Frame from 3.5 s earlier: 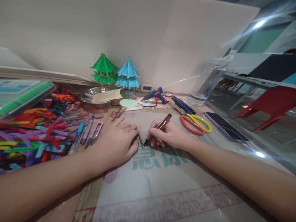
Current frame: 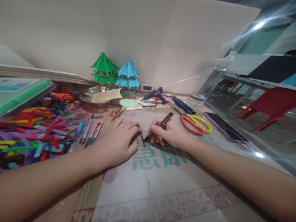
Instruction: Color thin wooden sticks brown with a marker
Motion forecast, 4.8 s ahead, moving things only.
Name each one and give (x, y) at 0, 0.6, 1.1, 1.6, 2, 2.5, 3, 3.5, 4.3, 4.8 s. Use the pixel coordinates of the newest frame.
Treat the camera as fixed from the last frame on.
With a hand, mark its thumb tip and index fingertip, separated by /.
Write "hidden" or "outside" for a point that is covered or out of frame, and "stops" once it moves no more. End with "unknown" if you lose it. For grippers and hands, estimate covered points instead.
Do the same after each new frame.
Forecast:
brown marker: (159, 126) (159, 125) (158, 123) (162, 117) (159, 119) stops
left hand: (136, 139)/(140, 134) (136, 139)/(141, 132) (142, 142)/(140, 125) (142, 145)/(147, 140) stops
right hand: (148, 128)/(150, 132) (148, 126)/(150, 132) (146, 123)/(148, 128) (152, 116)/(152, 118) (149, 119)/(152, 122) (148, 121)/(152, 124) (148, 120)/(152, 122) (148, 121)/(151, 123) (151, 118)/(153, 120) (150, 119)/(153, 121)

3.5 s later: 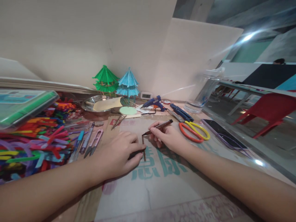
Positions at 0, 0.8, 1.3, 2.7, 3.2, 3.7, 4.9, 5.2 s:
brown marker: (158, 127) (160, 126) (159, 126) (160, 130) (158, 131) (158, 135) (158, 140) (157, 140)
left hand: (142, 154)/(146, 150) (141, 154)/(147, 151) (141, 153)/(147, 151) (146, 161)/(146, 138) (147, 162)/(148, 138) (147, 166)/(150, 138) (143, 162)/(145, 143) (142, 162)/(144, 143)
right hand: (147, 129)/(151, 131) (150, 126)/(153, 128) (150, 127)/(152, 130) (149, 133)/(152, 135) (147, 135)/(150, 136) (148, 138)/(147, 140) (148, 144)/(150, 147) (146, 143)/(150, 145)

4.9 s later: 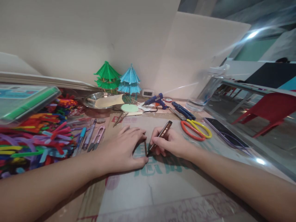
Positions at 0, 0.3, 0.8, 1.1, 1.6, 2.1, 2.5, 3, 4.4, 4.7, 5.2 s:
brown marker: (160, 138) (159, 137) (159, 127) (158, 128) (158, 128) (163, 122) (162, 123) (165, 121) (162, 124) (160, 125) (159, 126)
thin brown wooden stick: (146, 148) (145, 148) (124, 128) (117, 119) hidden hidden hidden (132, 128) stops
thin pale wooden stick: hidden hidden hidden hidden hidden hidden (138, 148) (138, 148) (144, 148) stops
left hand: (145, 159)/(147, 140) (144, 158)/(146, 140) (123, 132)/(127, 120) (117, 128)/(121, 121) (135, 115)/(134, 110) (140, 119)/(145, 111) (137, 160)/(145, 137) (144, 176)/(146, 135) (143, 160)/(146, 144) stops
right hand: (150, 141)/(152, 144) (148, 140)/(152, 142) (149, 125)/(152, 130) (148, 128)/(151, 132) (149, 128)/(151, 131) (154, 120)/(155, 127) (153, 120)/(154, 127) (156, 118)/(153, 122) (152, 123)/(154, 128) (150, 126)/(152, 129) (151, 126)/(151, 130)

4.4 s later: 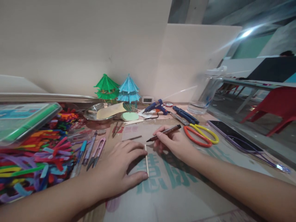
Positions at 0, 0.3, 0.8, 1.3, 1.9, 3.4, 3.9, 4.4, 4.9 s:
brown marker: (164, 133) (162, 135) (161, 135) (161, 136) (162, 134) (161, 135) stops
left hand: (147, 174)/(149, 156) (145, 175)/(150, 157) (146, 174)/(150, 157) (145, 174)/(150, 157) (143, 173)/(148, 163) (144, 171)/(147, 163) (144, 171)/(147, 164) stops
right hand: (153, 133)/(155, 137) (152, 136)/(154, 139) (152, 135)/(153, 140) (151, 137)/(154, 141) (151, 134)/(154, 138) (152, 136)/(154, 141) stops

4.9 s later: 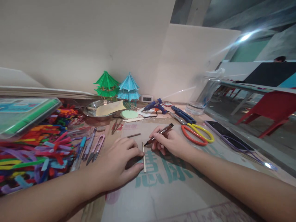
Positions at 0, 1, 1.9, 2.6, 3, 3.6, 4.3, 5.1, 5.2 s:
left hand: (142, 164)/(144, 159) (142, 165)/(147, 159) (142, 166)/(148, 158) (142, 166)/(149, 158) (141, 167)/(148, 162) (141, 167)/(147, 163) (142, 168)/(149, 161) stops

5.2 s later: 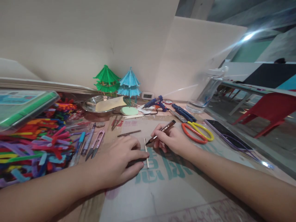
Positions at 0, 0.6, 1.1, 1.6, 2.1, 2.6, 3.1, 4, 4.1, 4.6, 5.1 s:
right hand: (152, 133)/(153, 136) (152, 132)/(153, 136) (151, 136)/(153, 140) (152, 133)/(153, 137) (151, 135)/(154, 139) (152, 129)/(153, 133) (153, 130)/(153, 135) (153, 128)/(153, 133) (153, 129)/(154, 133) (151, 127)/(153, 132) (150, 127)/(151, 131)

